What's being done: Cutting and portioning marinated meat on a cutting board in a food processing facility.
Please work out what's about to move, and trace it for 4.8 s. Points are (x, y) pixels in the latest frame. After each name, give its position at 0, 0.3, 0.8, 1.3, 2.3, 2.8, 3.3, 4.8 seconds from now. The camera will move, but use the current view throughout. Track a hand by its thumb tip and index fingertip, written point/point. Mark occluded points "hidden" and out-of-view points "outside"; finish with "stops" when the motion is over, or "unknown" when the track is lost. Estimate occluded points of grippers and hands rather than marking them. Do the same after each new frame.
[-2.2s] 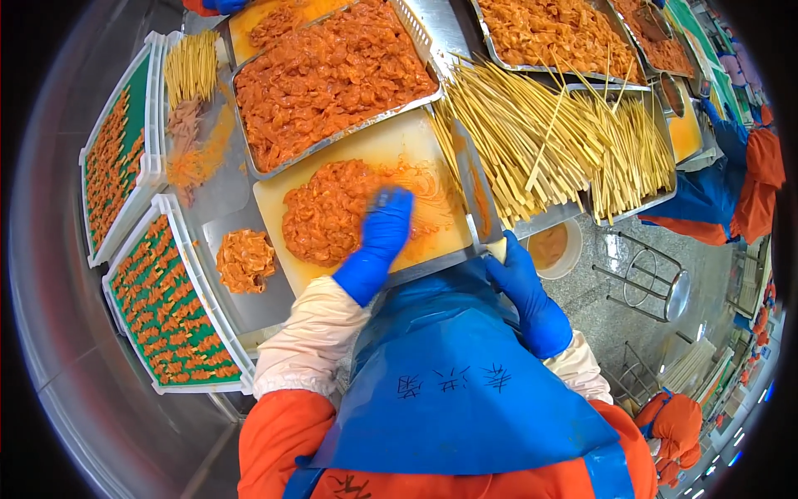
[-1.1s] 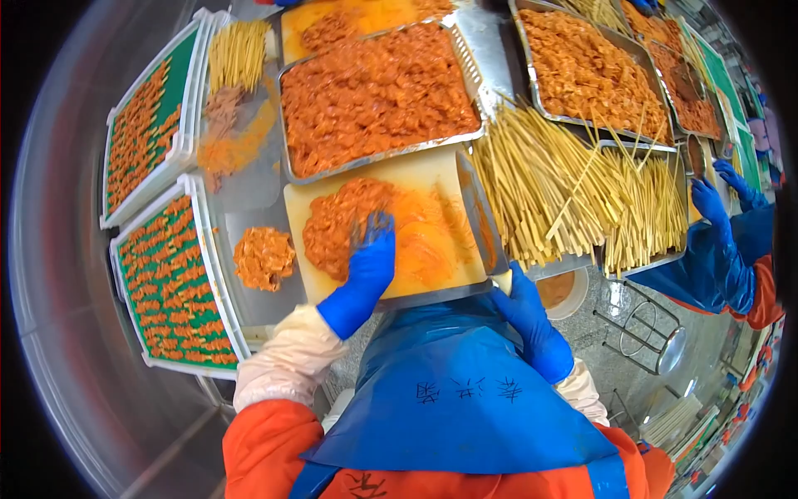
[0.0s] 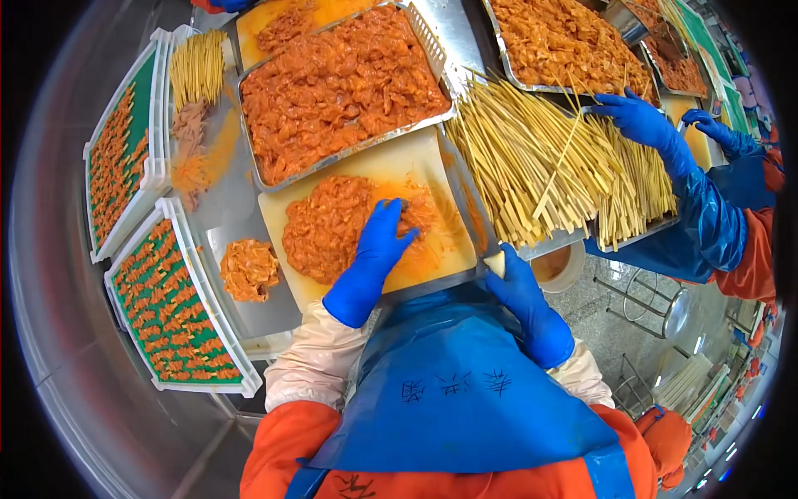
knife with cream handle: (473, 212) (464, 219) (440, 237) (441, 238) (458, 230) (455, 231) (436, 226) (439, 243)
handful of marinated meat: (413, 216) (417, 214) (406, 231) (406, 219) (414, 224) (421, 224) (426, 219) (424, 199)
left hand: (428, 234)/(414, 209) (423, 217)/(412, 202) (421, 239)/(408, 221) (419, 222)/(405, 212) (411, 229)/(413, 227) (424, 227)/(420, 218) (446, 247)/(430, 223) (401, 238)/(390, 213)
right hand: (493, 274)/(499, 255) (485, 281)/(491, 262) (471, 286)/(480, 273) (472, 287)/(482, 276) (483, 287)/(494, 270) (480, 289)/(490, 273) (469, 277)/(478, 265) (473, 295)/(480, 277)

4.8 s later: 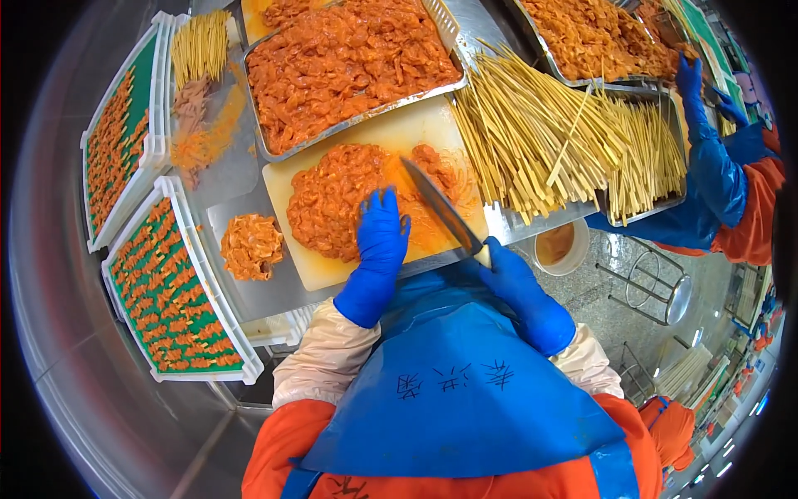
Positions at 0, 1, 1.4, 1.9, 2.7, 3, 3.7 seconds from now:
knife with cream handle: (449, 216) (491, 188) (487, 183) (482, 186) (478, 177) (495, 179) (461, 204)
handful of marinated meat: hidden hidden hidden hidden (420, 165) (452, 191) (442, 198)
left hand: (410, 211)/(400, 184) (474, 191)/(465, 165) (408, 228)/(408, 208) (393, 122)/(373, 95) (430, 184)/(432, 153) (463, 207)/(446, 172) (464, 220)/(452, 196)
right hand: (485, 269)/(491, 251) (505, 247)/(512, 225) (507, 246)/(515, 219) (505, 249)/(511, 226) (496, 240)/(506, 224) (510, 247)/(516, 227) (491, 259)/(499, 247)

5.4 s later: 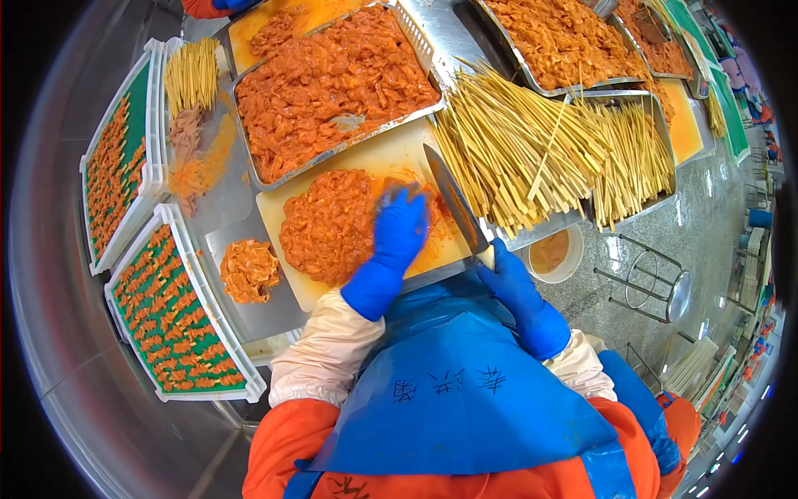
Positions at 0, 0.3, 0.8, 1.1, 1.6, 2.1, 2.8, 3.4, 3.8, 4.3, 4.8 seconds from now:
knife with cream handle: (461, 211) (452, 214) (457, 211) (458, 212) (436, 217) (443, 210) (451, 223) (444, 223) (414, 211) (450, 215) (439, 220)
left hand: (426, 208)/(423, 199) (429, 233)/(427, 220) (424, 216)/(425, 200) (415, 215)/(408, 200) (419, 244)/(410, 224) (429, 225)/(415, 208) (401, 221)/(389, 204) (419, 227)/(405, 203) (422, 231)/(410, 222) (429, 226)/(422, 208) (425, 223)/(418, 203)
right hand: (486, 270)/(491, 247) (483, 270)/(490, 251) (481, 268)/(489, 250) (483, 269)/(491, 252) (463, 268)/(470, 254) (466, 263)/(476, 248) (478, 279)/(488, 266) (473, 280)/(483, 264) (455, 256)/(463, 245) (477, 270)/(486, 255) (472, 274)/(481, 254)

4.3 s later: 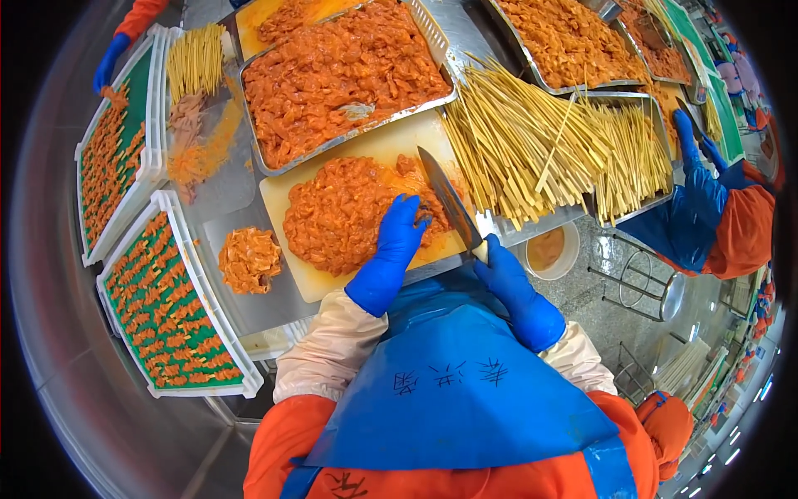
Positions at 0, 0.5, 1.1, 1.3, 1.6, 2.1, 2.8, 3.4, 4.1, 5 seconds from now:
knife with cream handle: (455, 208) (445, 213) (421, 207) (434, 220) (449, 206) (427, 230) (433, 194) (446, 171) (482, 161) (485, 166)
handful of marinated meat: (434, 205) (432, 203) (434, 202) (432, 204) (435, 201) (435, 201) (448, 189) (397, 192) (418, 193) hidden
left hand: (434, 219)/(428, 200) (430, 215)/(423, 195) (424, 219)/(413, 213) (414, 222)/(409, 212) (427, 234)/(416, 225) (426, 238)/(411, 221) (401, 204)/(399, 183) (449, 211)/(447, 184) (439, 202)/(416, 170) (400, 235)/(409, 212)
right hand: (482, 263)/(490, 248) (477, 267)/(486, 248) (461, 258)/(471, 246) (471, 265)/(479, 253) (477, 265)/(483, 251) (464, 280)/(473, 266) (455, 258)/(456, 244) (457, 235)/(453, 222) (496, 231)/(492, 214) (498, 233)/(497, 217)

